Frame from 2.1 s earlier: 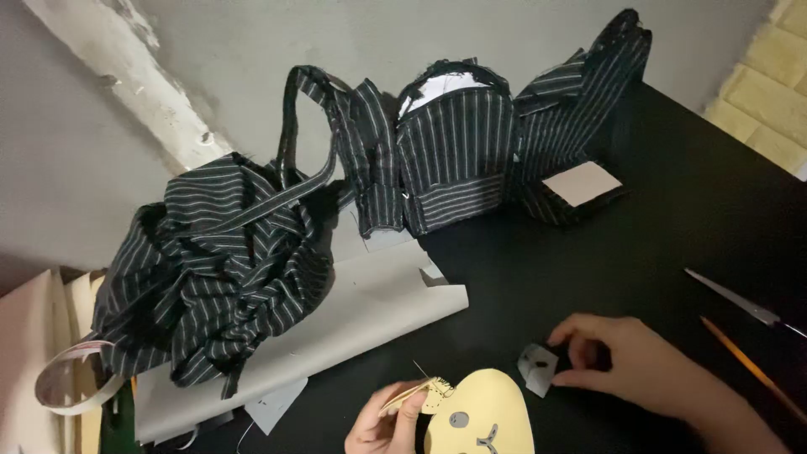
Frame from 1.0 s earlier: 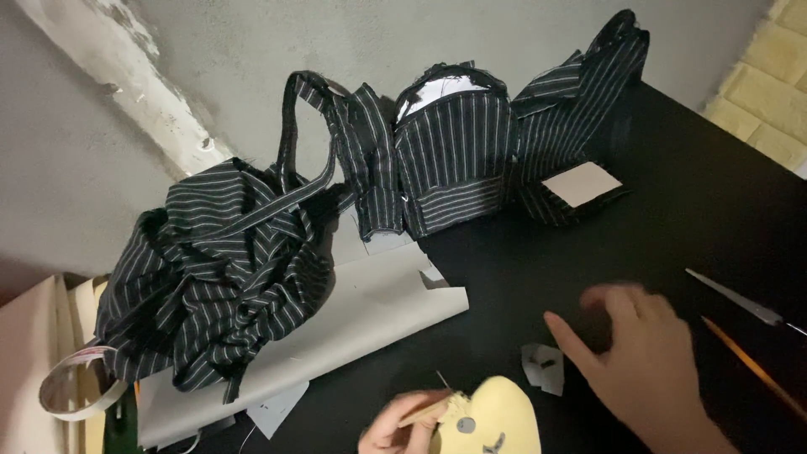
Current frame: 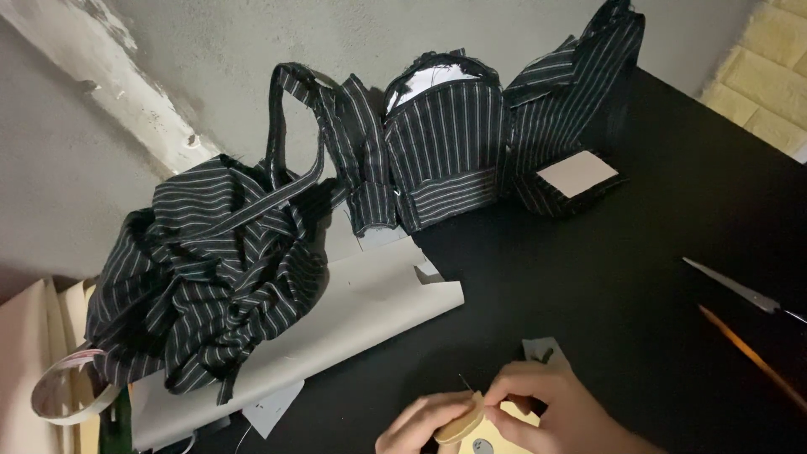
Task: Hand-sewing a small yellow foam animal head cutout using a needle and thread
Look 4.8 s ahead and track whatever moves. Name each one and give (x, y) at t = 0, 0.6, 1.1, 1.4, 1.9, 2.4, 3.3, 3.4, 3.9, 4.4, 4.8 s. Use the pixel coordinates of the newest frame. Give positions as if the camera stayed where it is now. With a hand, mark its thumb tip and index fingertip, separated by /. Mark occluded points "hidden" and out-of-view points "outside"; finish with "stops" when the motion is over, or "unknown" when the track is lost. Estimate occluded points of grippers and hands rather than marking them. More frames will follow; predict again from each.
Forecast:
yellow foam animal head cutout: (485, 436) (483, 439) (489, 434) (487, 435) (484, 420) (479, 407) (473, 414) (470, 414) (469, 420) stops
small grey scrap with cutout: (543, 351) (543, 351) (543, 351) (543, 351) (534, 318) (590, 306) (568, 350) (567, 353) (557, 353) (566, 350) (592, 344)
sewing needle with black thread: (465, 382) (471, 381) (446, 368) (441, 363) (436, 361) (429, 360) (415, 359) (411, 357) stops
left hand: (466, 431)/(479, 402) (454, 417)/(475, 406) (446, 390)/(451, 384) (442, 388)/(434, 379) (438, 383)/(435, 374) (430, 380)/(428, 371) (414, 380)/(411, 374) stops
right hand: (485, 412)/(485, 415) (489, 410)/(491, 417) (517, 384)/(506, 367) (534, 339)/(502, 318) (557, 316)/(548, 300) (612, 285)/(604, 283) (566, 335)/(567, 292) (561, 349)/(565, 315) (574, 376)/(556, 350) (575, 385)/(564, 374) (577, 369)/(581, 379)

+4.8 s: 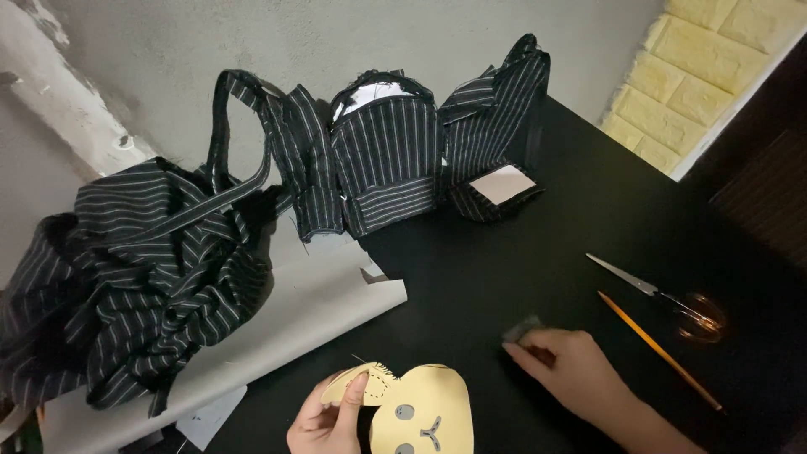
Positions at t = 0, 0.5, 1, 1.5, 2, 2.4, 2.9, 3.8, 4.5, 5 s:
yellow foam animal head cutout: (419, 411) (418, 409) (421, 412) (418, 427) (412, 442) stops
small grey scrap with cutout: (522, 332) (482, 325) (480, 323) (394, 364) (405, 389) (415, 402) (417, 379) (417, 384) (485, 287) (546, 246)
sewing needle with black thread: (358, 359) (360, 356) (370, 358) hidden hidden hidden (402, 372) (419, 368) hidden hidden
left hand: (365, 376)/(356, 372) (364, 377)/(356, 371) (371, 380)/(362, 373) (392, 393)/(399, 389) (402, 402)/(409, 401) (400, 401)/(413, 408) (412, 402)/(421, 404) (420, 404)/(424, 416) (410, 400)/(418, 395) (407, 402)/(404, 397)
right hand: (511, 355)/(514, 365) (515, 336)/(489, 343) (491, 322)/(501, 286) (415, 376)/(432, 383) (424, 399)/(419, 385) (423, 395)/(430, 402) (427, 382)/(435, 387) (424, 389)/(437, 389) (493, 288)/(479, 303) (549, 254)/(549, 263)

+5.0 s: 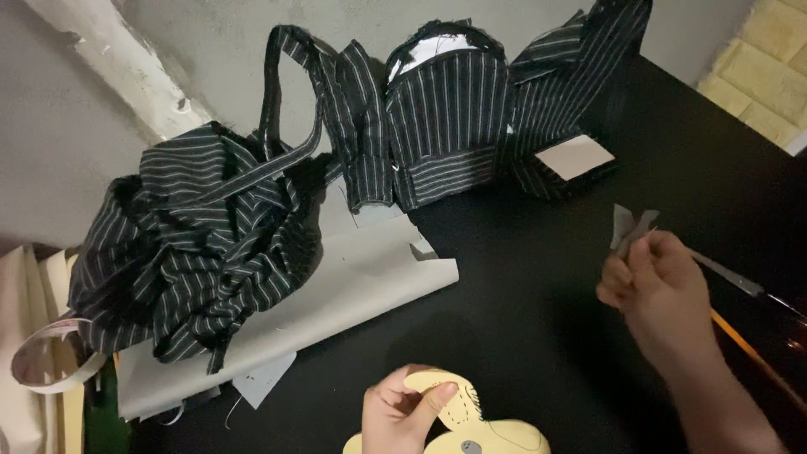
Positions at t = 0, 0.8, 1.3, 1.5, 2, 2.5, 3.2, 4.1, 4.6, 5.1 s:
yellow foam animal head cutout: (464, 433) (456, 429) (449, 425) (451, 425) (455, 423) (459, 422) (463, 427) (463, 428) (450, 419) (461, 418)
small grey scrap with cutout: (629, 230) (470, 347) (468, 351) (482, 323) (505, 304) (468, 348) (474, 336) (562, 255) (580, 248) (460, 389)
sewing needle with black thread: hidden hidden hidden hidden hidden hidden (478, 323) (579, 250) (546, 273) (513, 296)
left hand: (456, 387)/(453, 382) (447, 374)/(447, 375) (440, 373)/(437, 378) (444, 373)/(446, 379) (444, 372)/(441, 375) (453, 371)/(441, 384) (465, 389)/(463, 383) (463, 385)/(456, 390) (425, 363)/(427, 363) (440, 363)/(434, 375)
right hand: (633, 239)/(632, 250) (486, 352)/(488, 363) (484, 357)/(491, 366) (497, 332)/(501, 338) (520, 315)/(513, 318) (479, 348)/(485, 368) (483, 342)/(487, 351) (572, 267)/(576, 279) (589, 257)/(587, 262) (477, 393)/(484, 389)

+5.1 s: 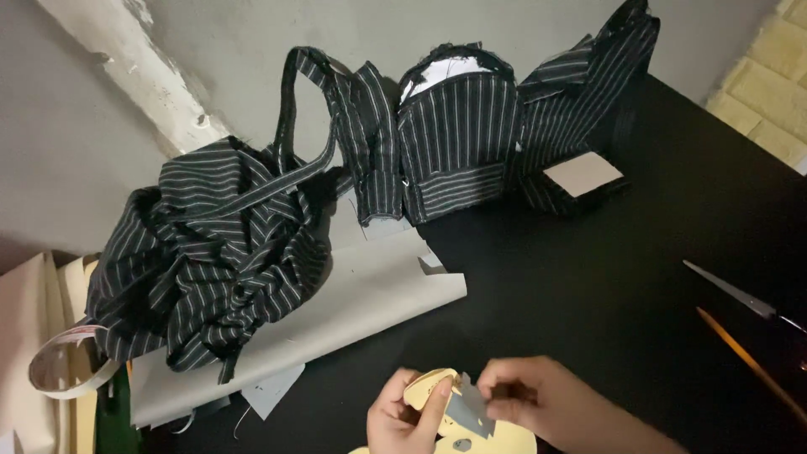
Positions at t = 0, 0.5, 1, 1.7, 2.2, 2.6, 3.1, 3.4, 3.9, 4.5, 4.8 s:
yellow foam animal head cutout: (469, 438) (450, 434) (457, 429) (462, 427) (461, 434) (452, 435) (461, 432) (474, 441) (482, 439) (474, 419) (467, 425)
small grey scrap with cutout: (468, 407) (486, 363) (493, 342) (544, 290) (554, 281) (590, 261) (641, 242) (681, 235) (633, 244) (575, 273) (473, 393)
sewing needle with black thread: (522, 316) (488, 339) (494, 325) hidden hidden hidden hidden hidden hidden hidden hidden
left hand: (448, 381)/(442, 393) (454, 391)/(450, 392) (464, 396)/(459, 393) (470, 402)/(458, 409) (463, 398)/(457, 405) (444, 390)/(447, 398) (464, 402)/(457, 407) (478, 414)/(457, 417) (470, 399)/(473, 394) (448, 378)/(450, 376) (444, 375)/(446, 379)
right hand: (485, 412)/(492, 408) (498, 363)/(499, 375) (498, 349)/(493, 353) (555, 303)/(550, 310) (569, 288)/(562, 300) (607, 275)/(595, 271) (651, 256)/(646, 254) (693, 252)/(696, 252) (643, 260)/(648, 260) (596, 290)/(593, 284) (485, 401)/(497, 408)

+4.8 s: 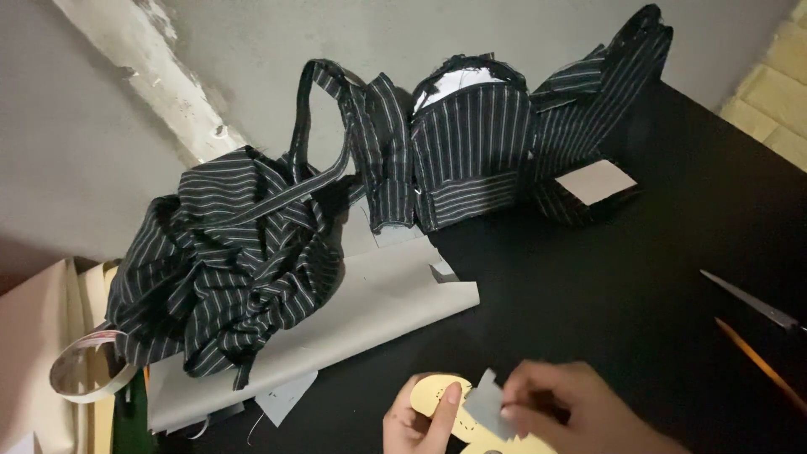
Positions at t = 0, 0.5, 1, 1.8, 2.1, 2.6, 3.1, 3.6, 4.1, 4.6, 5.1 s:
yellow foam animal head cutout: (482, 438) (486, 439) (488, 446) (503, 443) (485, 449) (487, 446) (499, 442) (485, 444) outside (495, 447) (487, 436)
small grey scrap with cutout: (488, 405) (484, 405) (486, 414) (524, 379) (484, 425) (497, 425) (509, 418) (499, 439) (494, 435) outside (470, 421)
sewing needle with black thread: hidden (497, 401) (496, 411) (499, 415) (501, 417) (496, 402) (495, 407) (494, 411) (492, 408) (485, 406) (478, 403)
left hand: (459, 386)/(460, 390) (462, 392)/(462, 387) (476, 402)/(468, 404) (469, 398)/(469, 392) (462, 395)/(459, 381) (469, 394)/(465, 382) (467, 396)/(464, 387) (469, 397)/(465, 388) (469, 401)/(467, 398) outside/(482, 434) (444, 397)/(454, 404)
right hand: (500, 413)/(513, 420) (494, 407)/(505, 418) (505, 419)/(504, 419) (553, 380)/(550, 387) (508, 433)/(516, 435) (493, 409)/(497, 422) (513, 399)/(518, 408) (491, 425)/(495, 426) (494, 417)/(500, 428) (507, 426)/(505, 435) (482, 414)/(475, 411)

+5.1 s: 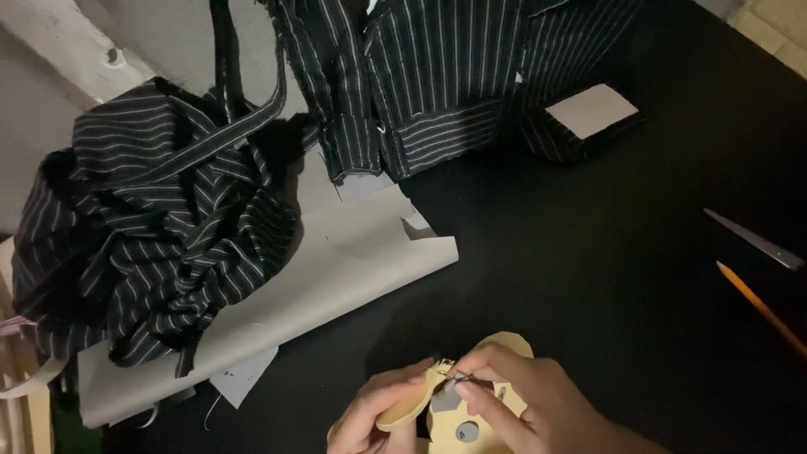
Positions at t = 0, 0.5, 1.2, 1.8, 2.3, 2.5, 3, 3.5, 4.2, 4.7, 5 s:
yellow foam animal head cutout: (467, 419) (467, 429) (465, 424) (469, 422) (470, 422) (470, 422) (476, 422) (469, 409) (475, 411) (459, 399) (453, 393)
small grey scrap with cutout: (448, 396) (467, 418) (453, 409) (463, 391) (461, 390) (463, 391) (461, 391) (473, 376) (497, 386) (489, 407) hidden
sewing needle with black thread: (456, 376) (441, 369) (420, 360) (416, 355) (427, 355) (429, 355) (417, 349) (407, 344) (424, 353) (436, 359) (441, 355)
left hand: (415, 377)/(427, 383) (444, 396)/(455, 393) (424, 374)/(434, 382) (420, 375)/(428, 380) (434, 376)/(440, 376) (433, 374)/(441, 377) (443, 379)/(445, 382) (418, 369)/(417, 366) (425, 433)/(453, 381) (447, 403)/(465, 368) (426, 402)/(442, 369)
right hand: (461, 389)/(453, 383) (469, 390)/(468, 399) (461, 392)/(450, 394) (469, 397)/(454, 376) (463, 401)/(451, 375) (464, 407)/(448, 379) (464, 399)/(460, 391) (473, 382)/(461, 368) (466, 392)/(462, 390) (464, 384)/(457, 396) (462, 389)/(456, 397)

